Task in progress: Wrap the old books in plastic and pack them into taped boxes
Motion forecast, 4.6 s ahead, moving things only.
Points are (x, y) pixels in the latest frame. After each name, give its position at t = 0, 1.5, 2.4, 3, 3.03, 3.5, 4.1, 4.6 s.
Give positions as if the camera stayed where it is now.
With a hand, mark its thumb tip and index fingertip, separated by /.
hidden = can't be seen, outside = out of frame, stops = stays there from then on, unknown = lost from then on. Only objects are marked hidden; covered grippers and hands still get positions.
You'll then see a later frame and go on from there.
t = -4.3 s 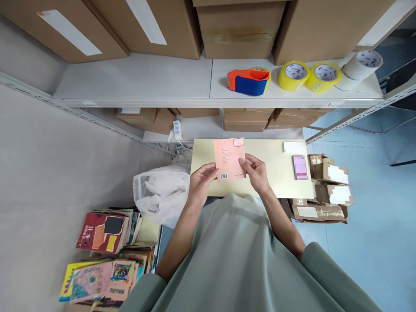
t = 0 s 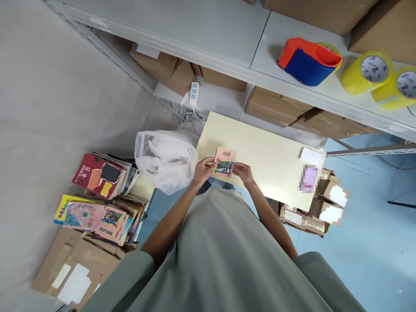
small pink book: (224, 162) (216, 128) stops
translucent white wrapping sheet: hidden (172, 173) (135, 141) (141, 143) (140, 143) (185, 155) (243, 162) (271, 149)
left hand: (219, 160)/(216, 160) (173, 171)/(171, 170) (123, 133)/(131, 135) (140, 130)/(137, 144) (140, 130)/(139, 144) (173, 150)/(164, 149) (220, 145)/(219, 144) (231, 149)/(236, 149)
right hand: (230, 165)/(233, 164) (180, 169)/(180, 167) (146, 142)/(155, 119) (153, 145)/(169, 129) (150, 150)/(166, 130) (219, 151)/(222, 154) (278, 164)/(277, 166) (299, 167)/(298, 167)

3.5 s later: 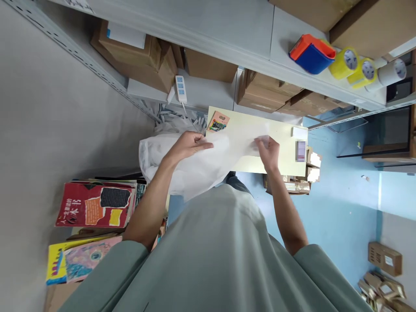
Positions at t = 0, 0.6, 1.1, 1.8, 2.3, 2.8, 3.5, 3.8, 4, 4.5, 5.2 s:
small pink book: (218, 123) (218, 123) (218, 123) (218, 123) (218, 123) (218, 123) (218, 123) (218, 123) (218, 123) (215, 124) (270, 146)
translucent white wrapping sheet: (229, 147) (267, 145) (287, 129) (263, 147) (262, 145) stops
left hand: (215, 145)/(199, 147) (238, 135)/(236, 135) (249, 136)/(253, 136) (243, 159)/(243, 153) (257, 146)/(252, 137) (255, 146)/(245, 137) (248, 145)/(242, 136) (246, 146)/(241, 136) (235, 136)/(230, 127) (212, 127)/(205, 126) (263, 147)/(261, 148)
right hand: (255, 138)/(254, 141) (290, 141)/(286, 144) (301, 141)/(298, 141) (285, 157)/(278, 156) (257, 147)/(256, 139) (267, 150)/(272, 142) (267, 151)/(272, 143) (270, 150)/(276, 143) (252, 145)/(254, 137) (221, 139)/(218, 132) (275, 148)/(270, 149)

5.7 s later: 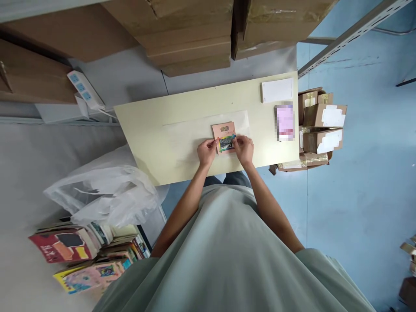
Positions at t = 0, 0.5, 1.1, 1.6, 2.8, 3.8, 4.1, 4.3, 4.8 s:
small pink book: (225, 137) (225, 138) (220, 137) (219, 136) (212, 144) (202, 139) (207, 138) (213, 136) (194, 139)
translucent white wrapping sheet: (205, 137) (207, 138) (198, 140) (198, 139) (184, 144) (194, 139) (196, 136) (202, 134) (190, 139)
left hand: (217, 140)/(217, 141) (217, 140)/(217, 141) (214, 139)/(214, 140) (218, 145)/(218, 142) (218, 156)/(217, 152) (199, 146)/(193, 132) (203, 148)/(198, 134) (210, 146)/(206, 132) (187, 152)/(178, 141)
right hand: (234, 137)/(234, 140) (250, 141)/(254, 140) (226, 148)/(226, 150) (225, 144)/(219, 140) (210, 130)/(210, 124) (212, 143)/(211, 135) (218, 142)/(219, 137) (224, 139)/(223, 137) (197, 154)/(192, 152)

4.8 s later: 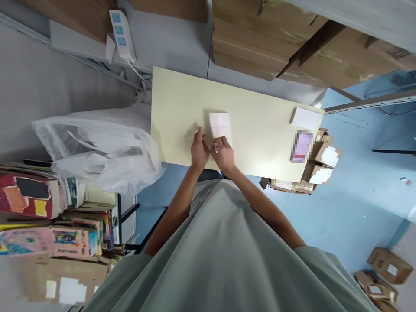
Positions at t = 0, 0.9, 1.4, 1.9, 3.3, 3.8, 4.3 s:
small pink book: (220, 131) (216, 133) (177, 106) (173, 105) stops
translucent white wrapping sheet: (218, 130) (216, 133) (177, 106) (173, 105) stops
left hand: (206, 141)/(203, 127) (204, 147)/(209, 136) (164, 120)/(170, 109) (158, 145)/(164, 141) (87, 278)/(86, 275) unknown
right hand: (216, 146)/(212, 143) (229, 145)/(226, 140) (192, 121)/(189, 115) (191, 140)/(190, 141) outside/(98, 305) outside outside

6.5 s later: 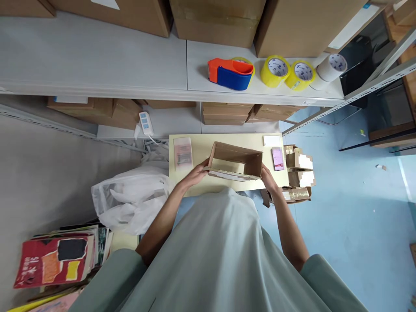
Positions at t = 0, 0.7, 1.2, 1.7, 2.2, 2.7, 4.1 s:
small cardboard box with white labels: (235, 162) (242, 156) (238, 159) (239, 158) (239, 159) (237, 160) (243, 156)
left hand: (211, 172)/(219, 163) (228, 158)/(221, 157) (226, 160)/(220, 159) (223, 159)/(218, 158) (224, 176)/(218, 162) (226, 164)/(215, 158) (230, 156)/(224, 157)
right hand: (257, 166)/(253, 160) (259, 154)/(256, 143) (255, 158)/(252, 148) (256, 157)/(250, 149) (263, 167)/(259, 155) (256, 160)/(254, 155) (260, 154)/(255, 153)

